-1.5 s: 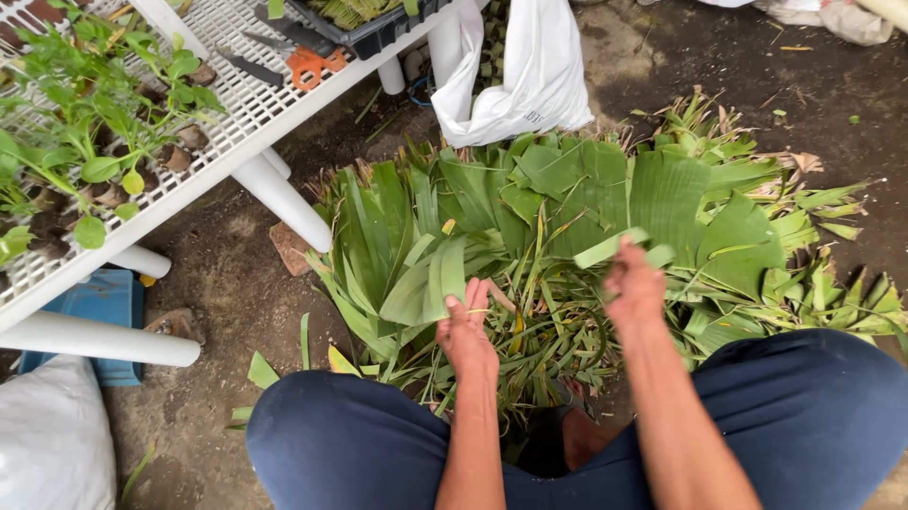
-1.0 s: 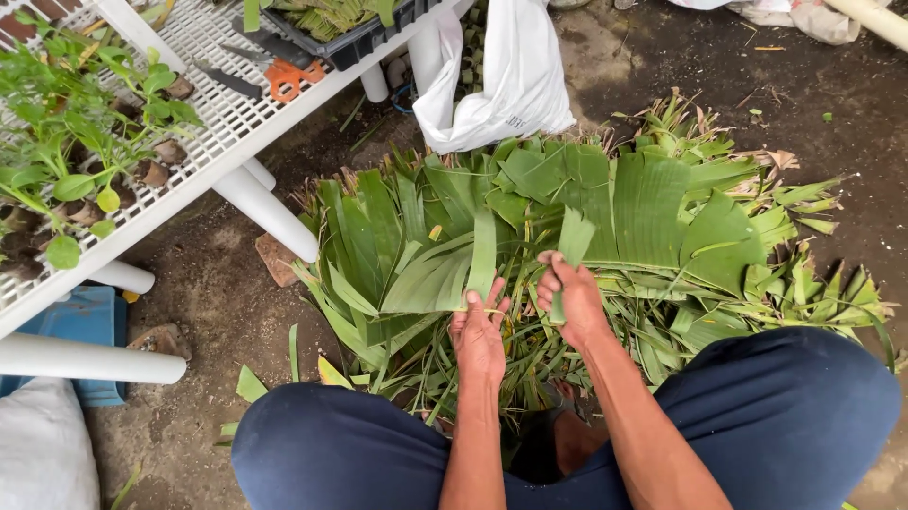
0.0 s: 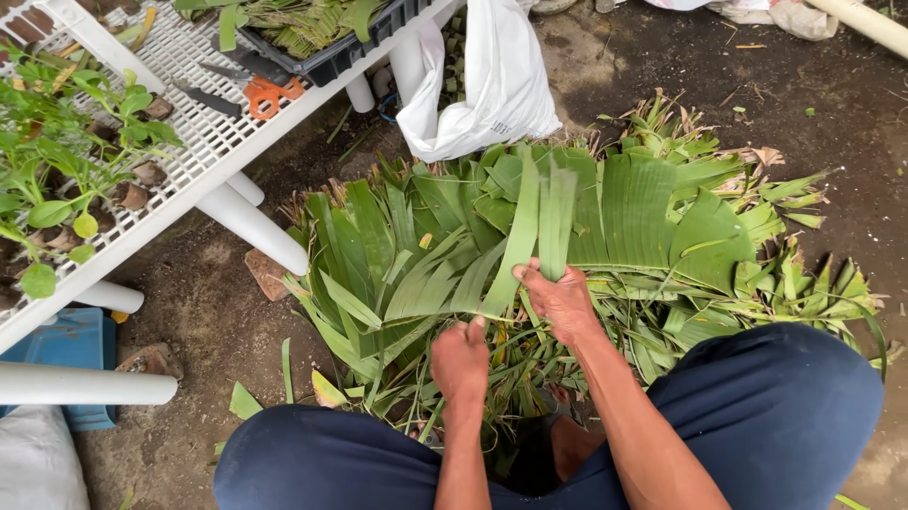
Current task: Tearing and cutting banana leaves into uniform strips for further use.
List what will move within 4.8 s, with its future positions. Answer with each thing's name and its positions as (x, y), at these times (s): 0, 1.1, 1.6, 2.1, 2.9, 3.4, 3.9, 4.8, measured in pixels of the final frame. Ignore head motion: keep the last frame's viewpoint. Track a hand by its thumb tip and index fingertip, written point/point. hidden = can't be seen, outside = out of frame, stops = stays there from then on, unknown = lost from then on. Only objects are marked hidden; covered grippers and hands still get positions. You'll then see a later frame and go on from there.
banana leaf section: (443, 280) (429, 295) (427, 298) (427, 298) (427, 296) (412, 292) (425, 296) (427, 288)
bunch of banana leaf strips: (555, 227) (544, 241) (542, 239) (541, 241) (511, 269) (523, 291) (524, 286) (515, 273)
left hand: (473, 322)/(479, 333) (497, 298)/(497, 295) (500, 292)/(495, 286) (500, 293)/(498, 286) (490, 290)/(489, 286) (463, 274)/(457, 250) (450, 303)/(462, 321) (455, 301)/(462, 305)
right hand: (519, 273)/(523, 269) (513, 283)/(520, 287) (512, 286)/(520, 294) (511, 286)/(516, 296) (486, 308)/(491, 307) (495, 318)/(502, 323) (498, 302)/(502, 302) (493, 292)/(494, 299)

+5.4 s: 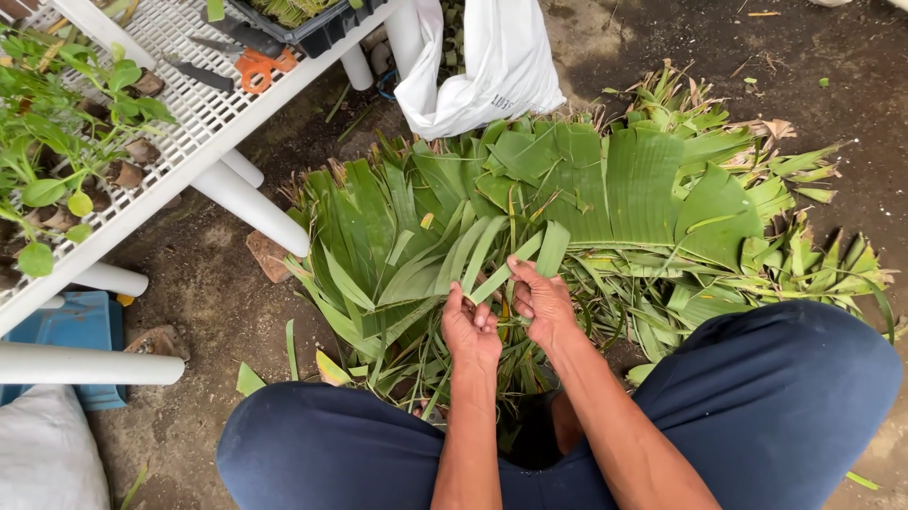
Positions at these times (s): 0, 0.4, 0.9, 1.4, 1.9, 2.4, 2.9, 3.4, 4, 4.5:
bunch of banana leaf strips: (548, 249) (599, 242) (559, 254) (538, 253) (550, 241) (603, 256) (573, 225) (548, 235) (600, 234) (539, 262)
left hand: (445, 279)/(464, 297) (428, 287)/(446, 298) (469, 288)/(483, 286) (474, 283)/(475, 295) (467, 285)/(475, 296) (454, 283)/(465, 297) (470, 281)/(477, 281) (457, 281)/(474, 297) (440, 290)/(459, 281) (440, 294)/(457, 291)
right hand: (513, 256)/(517, 267) (583, 230)/(580, 247) (547, 249)/(536, 254) (509, 259)/(507, 279) (514, 267)/(522, 273) (585, 241)/(584, 250) (546, 249)/(532, 248) (503, 274)/(513, 272) (565, 244)/(564, 245) (508, 279)/(493, 294)

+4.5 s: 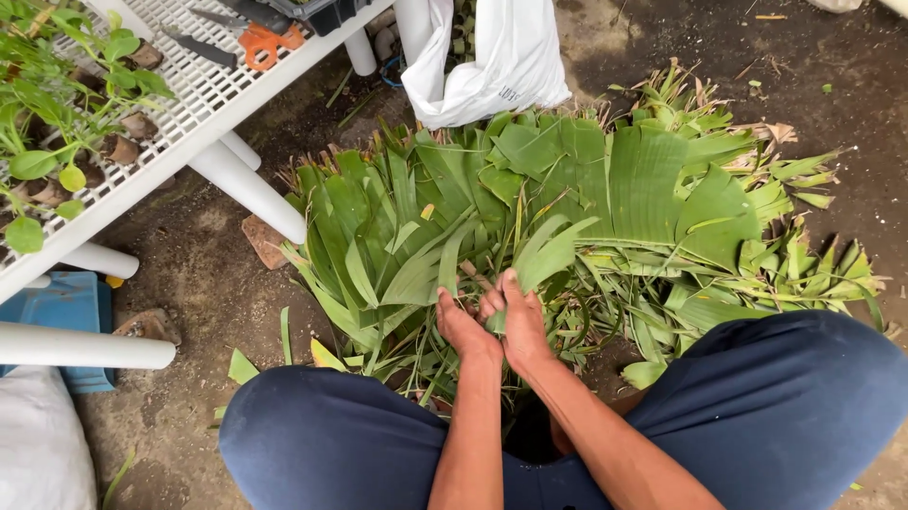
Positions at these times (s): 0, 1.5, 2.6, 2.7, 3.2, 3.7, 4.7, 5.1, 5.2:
banana leaf section: (423, 269) (430, 256) (437, 255) (437, 256) (420, 258) (426, 265) (435, 272) (423, 267) (428, 260)
bunch of banana leaf strips: (543, 255) (547, 221) (542, 225) (544, 226) (614, 189) (564, 224) (612, 231) (671, 216) (674, 205)
left hand: (441, 284)/(458, 282) (473, 274)/(484, 276) (484, 277)/(484, 267) (483, 277)/(483, 267) (463, 279)/(476, 278) (458, 284)/(471, 280) (502, 282)/(514, 295) (475, 286)/(484, 289) (477, 287)/(487, 291)
right hand: (511, 270)/(496, 286) (505, 257)/(503, 269) (502, 268)/(506, 270) (504, 267)/(508, 271) (643, 190)/(642, 198) (523, 245)/(520, 257) (561, 235)/(571, 237) (621, 201)/(622, 210) (600, 216)/(594, 220)

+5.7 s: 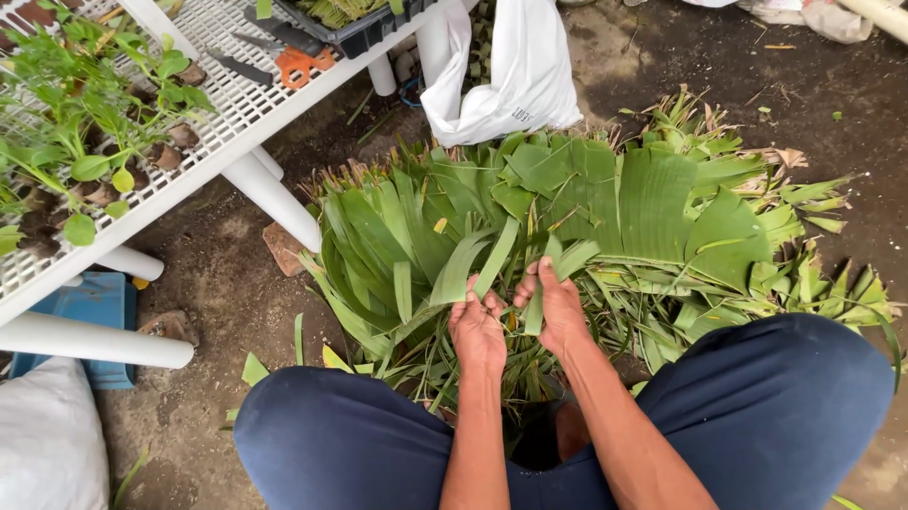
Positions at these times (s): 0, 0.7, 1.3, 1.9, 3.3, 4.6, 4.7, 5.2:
banana leaf section: (426, 269) (428, 265) (414, 282) (425, 274) (451, 258) (436, 264) (439, 265) (430, 265)
bunch of banana leaf strips: (565, 262) (559, 254) (651, 253) (559, 263) (578, 234) (582, 253) (582, 256) (580, 262)
left hand: (471, 290)/(474, 273) (475, 294)/(481, 278) (442, 304)/(463, 296) (464, 298)/(465, 297) (494, 288)/(495, 278) (473, 287)/(496, 291) (474, 285)/(501, 291) (472, 293)/(489, 300)
right hand: (546, 257)/(531, 269) (519, 264)/(518, 278) (610, 237)/(610, 245) (523, 274)/(526, 284) (530, 259)/(533, 257) (535, 266)/(538, 276) (536, 268)/(540, 279) (549, 261)/(551, 266)

